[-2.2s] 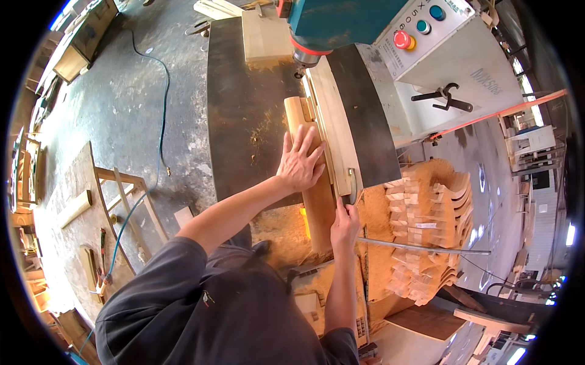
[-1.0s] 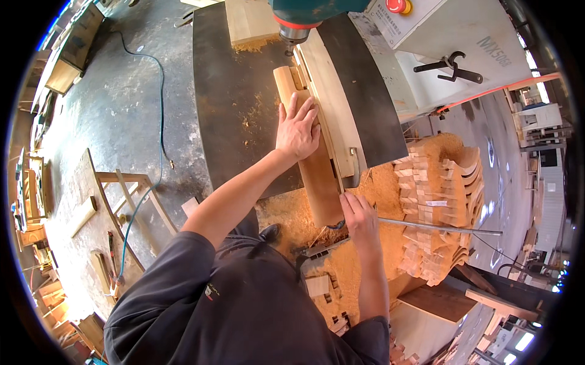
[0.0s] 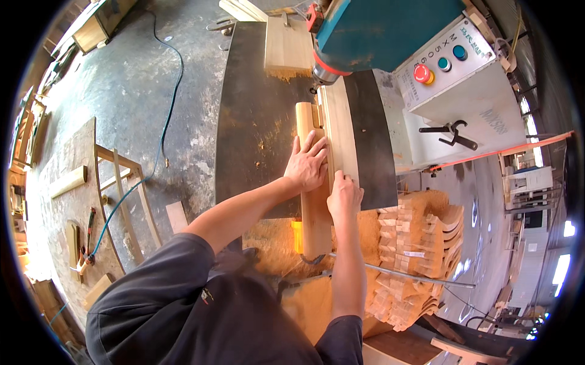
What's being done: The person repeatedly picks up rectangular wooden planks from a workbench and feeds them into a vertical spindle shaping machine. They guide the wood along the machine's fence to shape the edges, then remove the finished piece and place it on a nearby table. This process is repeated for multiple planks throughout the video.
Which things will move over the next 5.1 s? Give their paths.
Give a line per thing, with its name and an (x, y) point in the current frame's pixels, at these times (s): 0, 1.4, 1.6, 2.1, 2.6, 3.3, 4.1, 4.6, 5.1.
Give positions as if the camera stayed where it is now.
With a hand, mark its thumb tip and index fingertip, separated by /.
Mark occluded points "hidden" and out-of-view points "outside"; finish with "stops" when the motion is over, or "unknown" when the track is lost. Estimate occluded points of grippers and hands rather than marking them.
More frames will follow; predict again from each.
wooden plank with routed notch: (314, 178) (311, 155) (312, 155) (312, 153) (311, 156) (311, 137) (310, 139) (314, 184) (303, 196)
thin wooden spacer strip: (327, 146) (326, 146) (326, 146) (326, 146) (326, 146) hidden hidden (328, 181) (323, 197)
left hand: (324, 164)/(326, 146) (317, 139)/(309, 118) (316, 138)/(309, 117) (315, 136)/(309, 116) (313, 134)/(304, 115) unknown
right hand: (336, 193)/(337, 183) (303, 207)/(313, 193) (303, 205)/(313, 192) (302, 205)/(312, 193) (302, 207)/(312, 196) (302, 188)/(311, 176) (299, 191)/(310, 177) (302, 248)/(320, 231) (303, 242)/(325, 229)

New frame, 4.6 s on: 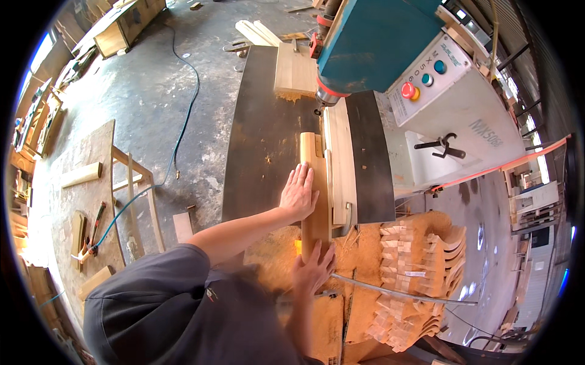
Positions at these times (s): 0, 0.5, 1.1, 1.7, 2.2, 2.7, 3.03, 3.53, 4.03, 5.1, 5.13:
wooden plank with routed notch: (316, 198) (305, 209) (213, 170) (192, 169) (208, 178) (200, 204) (173, 199) (120, 183) (123, 166) (101, 304) (101, 303)
thin wooden spacer strip: (329, 196) (323, 210) (361, 176) (363, 181) stops
thin wooden spacer strip: (329, 169) (329, 169) (329, 169) (334, 168) (355, 199) (360, 184) stops
left hand: (314, 191)/(308, 168) (306, 217)/(300, 211) (221, 201)/(221, 182) (203, 209)/(209, 182) (223, 204)/(221, 187) (220, 224)/(218, 206) (208, 230)/(203, 210) (141, 214)/(133, 212) (103, 213)/(116, 207) (104, 296)/(103, 315) (104, 296)/(104, 314)
right hand: (302, 258)/(319, 242) (303, 251)/(324, 240) (361, 212)/(369, 205) (338, 196)/(343, 194) (353, 199)/(359, 205) (269, 174)/(275, 167) (157, 168)/(161, 162) (136, 195)/(140, 168) (147, 213)/(142, 196) (120, 192)/(111, 186) (118, 187)/(110, 180)

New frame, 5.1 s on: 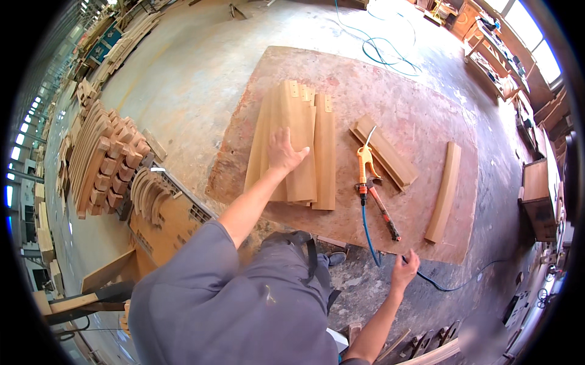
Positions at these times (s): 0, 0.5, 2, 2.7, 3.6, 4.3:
plain curved wooden plank: (445, 193) (445, 184) (342, 342) (409, 330) outside outside
orange air blow gun with blue hose: (365, 161) (365, 161) (365, 161) (439, 191) outside (350, 356)
left hand: (306, 150)/(286, 127) (281, 184)/(282, 183) (367, 191)/(364, 192) (441, 187)/(432, 187) outside (363, 353)/(365, 349)
right hand: (400, 256)/(413, 247) (424, 217)/(441, 213) (283, 334)/(305, 345) (343, 331)/(362, 344) (347, 350)/outside (341, 360)/outside

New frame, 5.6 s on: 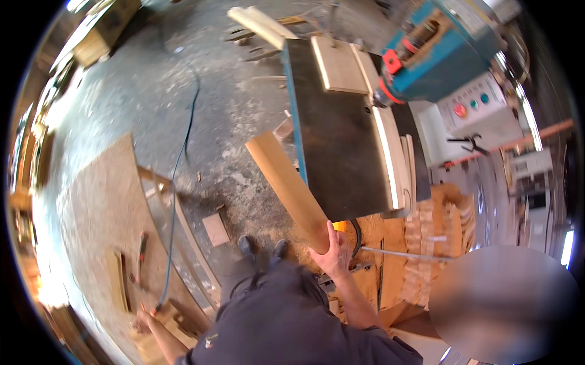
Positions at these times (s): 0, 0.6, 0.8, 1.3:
plain curved wooden plank: (290, 190) (369, 182) (370, 183) (357, 166)
left hand: (130, 304)/(129, 309) (319, 196)/(318, 177) (366, 188)/(365, 170) (350, 159)/(347, 140)
right hand: (313, 248)/(331, 221) (361, 230)/(383, 214) (365, 231)/(383, 215) (354, 216)/(368, 204)

